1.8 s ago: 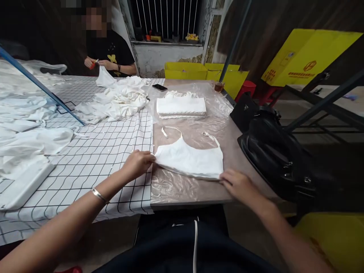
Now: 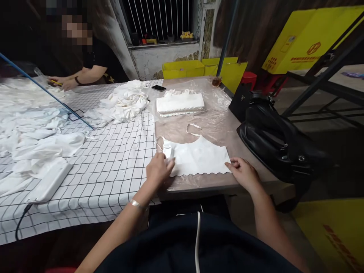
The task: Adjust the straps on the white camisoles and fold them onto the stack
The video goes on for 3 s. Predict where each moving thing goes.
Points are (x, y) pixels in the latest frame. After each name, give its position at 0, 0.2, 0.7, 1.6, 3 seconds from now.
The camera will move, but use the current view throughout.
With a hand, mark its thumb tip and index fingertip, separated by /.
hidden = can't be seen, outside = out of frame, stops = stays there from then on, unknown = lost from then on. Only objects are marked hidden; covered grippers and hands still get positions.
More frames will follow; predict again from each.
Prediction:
white camisole with scalloped hem: (198, 158) (195, 160) (190, 160) (184, 163) (178, 161)
left hand: (169, 160)/(165, 164) (165, 157)/(164, 160) (161, 167)/(156, 158) (180, 187)/(182, 170) (165, 138)/(173, 139)
right hand: (226, 164)/(228, 163) (227, 166)/(230, 163) (227, 166)/(231, 168) (161, 121)/(162, 121) (170, 160)/(168, 164)

